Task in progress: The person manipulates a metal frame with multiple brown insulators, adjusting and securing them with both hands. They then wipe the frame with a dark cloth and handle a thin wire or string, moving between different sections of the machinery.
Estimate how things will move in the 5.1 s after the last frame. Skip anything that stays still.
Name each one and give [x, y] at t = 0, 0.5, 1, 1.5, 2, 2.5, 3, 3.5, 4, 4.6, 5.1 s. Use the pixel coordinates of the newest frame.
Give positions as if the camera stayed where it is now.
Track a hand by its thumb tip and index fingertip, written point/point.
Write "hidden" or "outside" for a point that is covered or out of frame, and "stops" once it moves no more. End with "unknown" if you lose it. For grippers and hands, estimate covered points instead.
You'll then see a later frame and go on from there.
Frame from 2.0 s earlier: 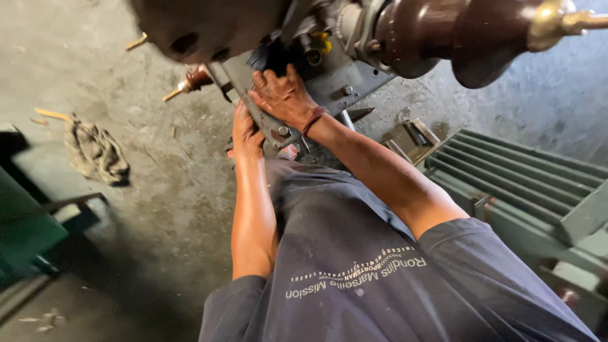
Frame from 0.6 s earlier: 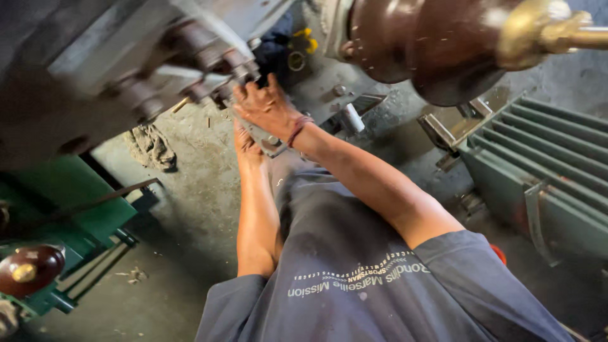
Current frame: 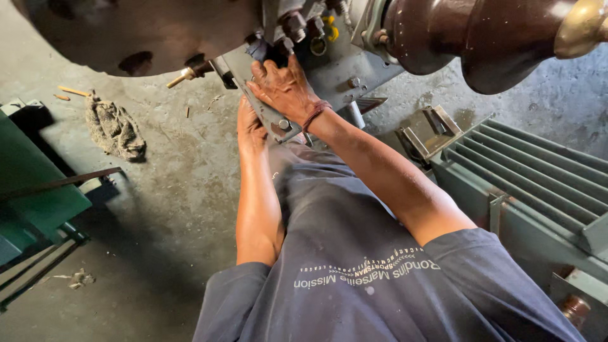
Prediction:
left hand: [254, 83]/[263, 76] [256, 78]/[260, 80] [258, 82]/[262, 78] [262, 87]/[257, 78] [260, 84]/[263, 82] [263, 83]/[267, 74] [269, 78]/[271, 76] [270, 81]/[272, 75] [266, 72]/[275, 71] [332, 148]/[340, 146] [296, 94]/[297, 82]
right hand: [251, 84]/[257, 65] [256, 82]/[262, 64] [255, 79]/[266, 66] [256, 79]/[267, 66] [255, 80]/[268, 67] [257, 79]/[271, 66] [260, 75]/[274, 64] [261, 77]/[275, 65] [261, 74]/[278, 65] [370, 156]/[385, 154] [459, 173]/[465, 175]

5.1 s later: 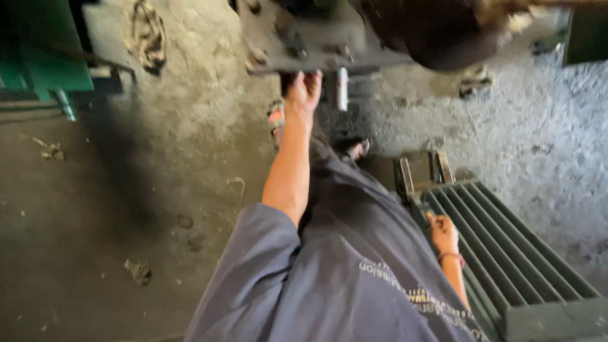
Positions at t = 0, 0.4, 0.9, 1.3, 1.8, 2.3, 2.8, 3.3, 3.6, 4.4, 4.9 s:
left hand: [298, 54]/[304, 43] [313, 56]/[320, 42] [323, 78]/[325, 69] [345, 95]/[345, 89] [341, 92]/[340, 90] [342, 111]/[345, 111] [352, 129]/[358, 129] [424, 84]/[419, 98] outside outside outside
right hand: [424, 212]/[430, 219] [456, 165]/[465, 168] [491, 139]/[498, 147] [542, 89]/[547, 93] outside outside outside outside outside outside outside

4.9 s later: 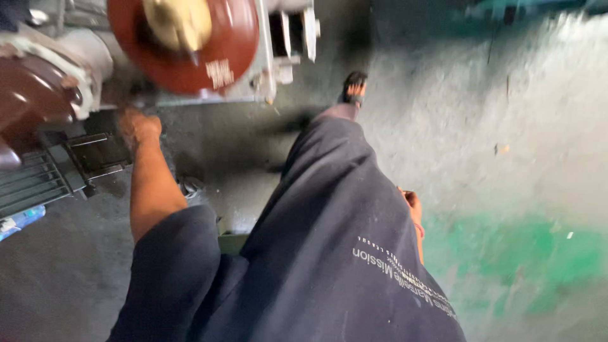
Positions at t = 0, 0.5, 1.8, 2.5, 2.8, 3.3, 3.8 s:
left hand: [149, 117]/[135, 109] [269, 167]/[268, 163] outside outside outside outside unknown
right hand: [397, 184]/[399, 190] [456, 57]/[462, 62] outside outside outside unknown

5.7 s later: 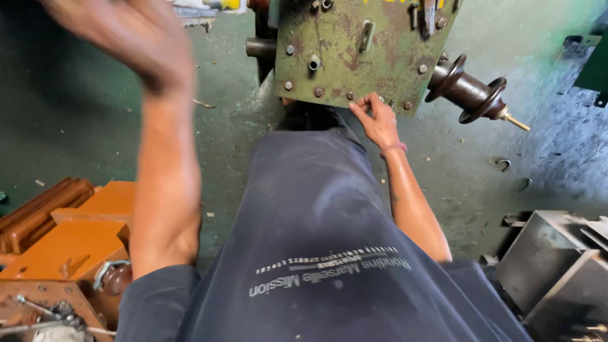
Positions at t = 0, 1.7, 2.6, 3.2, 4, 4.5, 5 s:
right hand: [352, 108]/[364, 108] [403, 188]/[403, 193] [477, 208]/[470, 217] outside outside outside outside

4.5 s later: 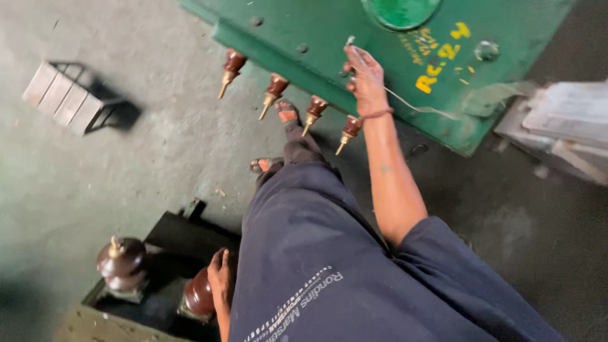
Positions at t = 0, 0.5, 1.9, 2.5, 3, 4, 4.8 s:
thin wire: [410, 105] [350, 39] hidden hidden hidden hidden hidden
left hand: [225, 248]/[223, 245] [219, 240]/[218, 236] [217, 212]/[213, 212] [135, 223]/[155, 219] [153, 219]/[167, 213] [77, 255]/[90, 246] outside
right hand: [351, 44]/[348, 44] [377, 47]/[386, 48] [273, 67]/[278, 77] [147, 56]/[163, 43] outside outside outside

